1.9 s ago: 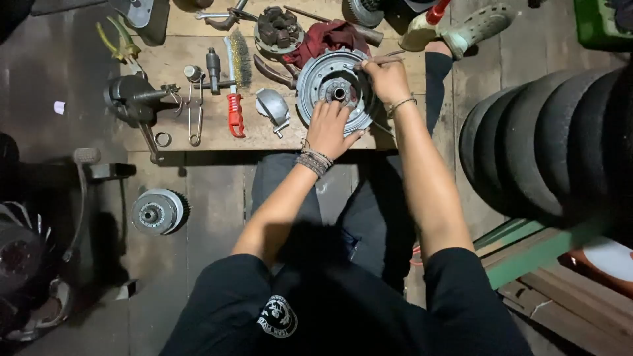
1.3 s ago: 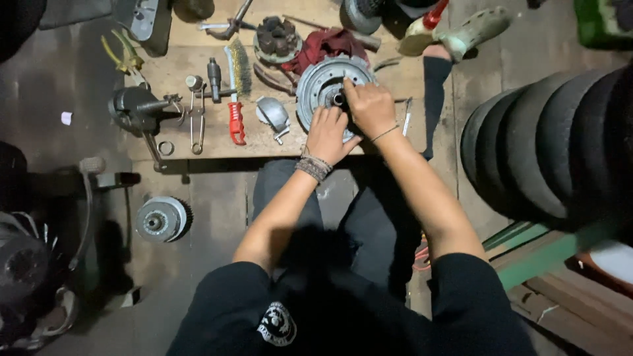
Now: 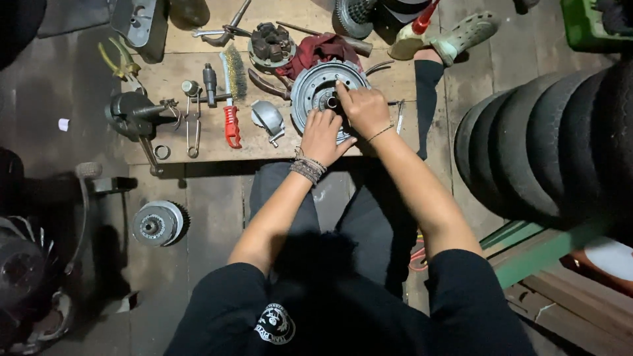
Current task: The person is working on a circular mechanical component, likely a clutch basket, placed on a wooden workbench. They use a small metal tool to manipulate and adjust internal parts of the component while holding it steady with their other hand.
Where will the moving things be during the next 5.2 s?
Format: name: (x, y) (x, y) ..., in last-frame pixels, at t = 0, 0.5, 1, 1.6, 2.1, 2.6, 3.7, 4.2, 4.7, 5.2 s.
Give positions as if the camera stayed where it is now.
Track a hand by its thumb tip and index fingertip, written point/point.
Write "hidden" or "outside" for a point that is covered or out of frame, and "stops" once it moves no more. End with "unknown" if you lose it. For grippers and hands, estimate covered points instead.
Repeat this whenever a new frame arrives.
thin metal pick tool: (358, 95) (382, 83) (363, 88) (361, 97) (353, 104) (355, 92) (360, 78) (355, 88) (356, 96) (350, 101)
left hand: (356, 138)/(338, 126) (355, 138)/(342, 119) (355, 138)/(342, 116) (348, 143)/(342, 119) (331, 107)/(329, 87) (331, 98)/(330, 71) stops
right hand: (352, 92)/(338, 83) (366, 75)/(359, 81) (353, 80)/(348, 75) (350, 86)/(348, 78) (342, 91)/(344, 86) (343, 82)/(342, 82) (346, 74)/(347, 75) (345, 83)/(342, 78) (347, 87)/(342, 83) (342, 91)/(339, 82)

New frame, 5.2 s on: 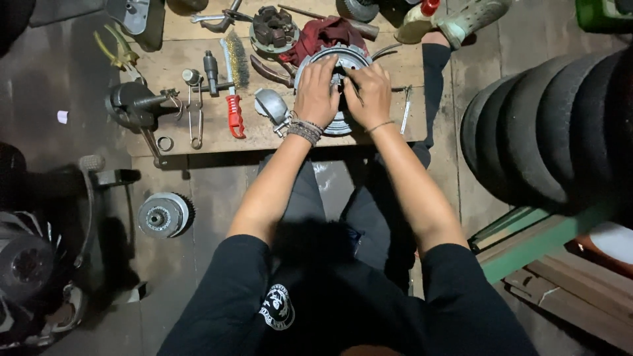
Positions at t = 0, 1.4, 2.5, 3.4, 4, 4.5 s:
thin metal pick tool: (355, 87) (415, 117) (412, 112) (365, 79) stops
left hand: (332, 85)/(337, 55) (334, 98)/(337, 67) (333, 98)/(335, 68) (332, 102)/(336, 74) (334, 103)/(337, 78) (336, 103)/(337, 80)
right hand: (347, 77)/(344, 68) (404, 104)/(397, 103) (407, 96)/(397, 111) (354, 69)/(350, 67) (352, 69)/(347, 68) (349, 73)/(345, 70)

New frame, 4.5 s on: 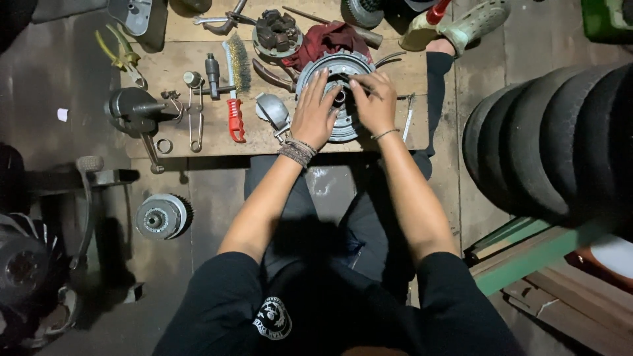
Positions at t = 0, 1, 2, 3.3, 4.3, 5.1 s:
thin metal pick tool: (368, 89) (362, 91) (357, 98) (383, 101) (372, 85) (369, 86)
left hand: (338, 110)/(340, 87) (347, 94)/(334, 63) stops
right hand: (352, 81)/(348, 78) (356, 85)/(347, 79) (353, 93)/(346, 85) (381, 94)/(373, 84) (360, 77)/(351, 71) (357, 79)/(348, 72)

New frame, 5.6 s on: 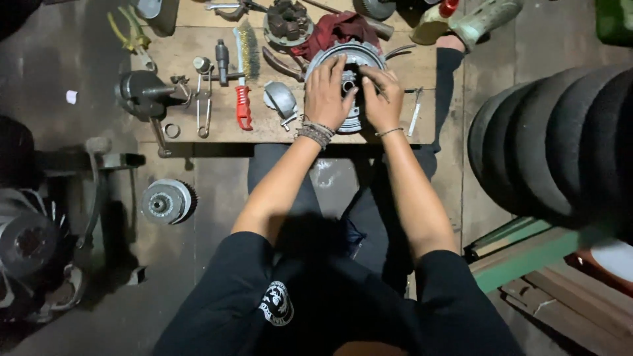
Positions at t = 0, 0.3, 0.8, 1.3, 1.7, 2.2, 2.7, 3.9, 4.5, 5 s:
thin metal pick tool: (375, 84) (366, 89) (368, 94) (369, 93) (360, 83) (381, 88) (391, 97) (419, 114) (393, 93) (398, 72)
left hand: (356, 85)/(343, 54) (354, 86)/(345, 56) (353, 85)/(345, 56) (353, 85)/(344, 57) (347, 91)/(345, 56) (355, 86)/(344, 56) (354, 86)/(345, 57) (346, 82)/(343, 86) (369, 115)/(356, 75) (367, 111)/(357, 75)
right hand: (366, 77)/(359, 70) (364, 80)/(355, 68) (360, 80)/(352, 70) (361, 78)/(355, 68) (358, 82)/(353, 69) (374, 79)/(367, 71) (379, 90)/(370, 86) (418, 110)/(418, 105) (382, 82)/(376, 78) (386, 67)/(380, 69)

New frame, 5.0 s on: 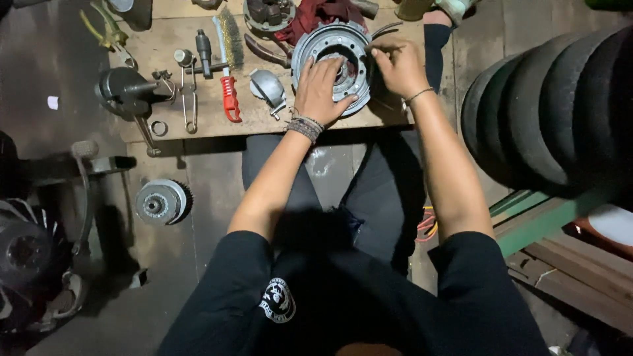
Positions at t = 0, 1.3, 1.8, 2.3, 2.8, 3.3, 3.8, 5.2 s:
thin metal pick tool: (386, 50) (386, 68) (388, 66) (387, 70) (391, 70) (384, 73) (384, 46) (383, 87)
right hand: (374, 46)/(367, 48) (375, 60)/(369, 49) (377, 58)/(367, 50) (377, 62)/(368, 53) (377, 61)/(370, 51) (373, 64)/(363, 54) (374, 47)/(366, 44) (374, 73)/(371, 65)

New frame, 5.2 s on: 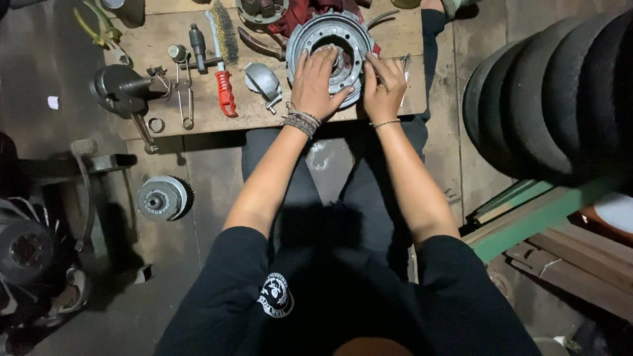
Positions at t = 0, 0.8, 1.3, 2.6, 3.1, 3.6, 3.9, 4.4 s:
thin metal pick tool: (379, 76) (380, 73) (372, 82) (346, 63) (361, 81) (357, 77) (360, 82) (387, 84)
left hand: (355, 86)/(337, 48) (355, 87)/(337, 48) (355, 86)/(338, 48) (334, 88)/(338, 49) (355, 85)/(337, 48) stops
right hand: (369, 62)/(366, 54) (368, 62)/(362, 53) (362, 67)/(359, 52) (354, 59)/(355, 61) (359, 75)/(359, 61) (357, 72)/(358, 55) (358, 74)/(359, 54) (383, 73)/(384, 58)

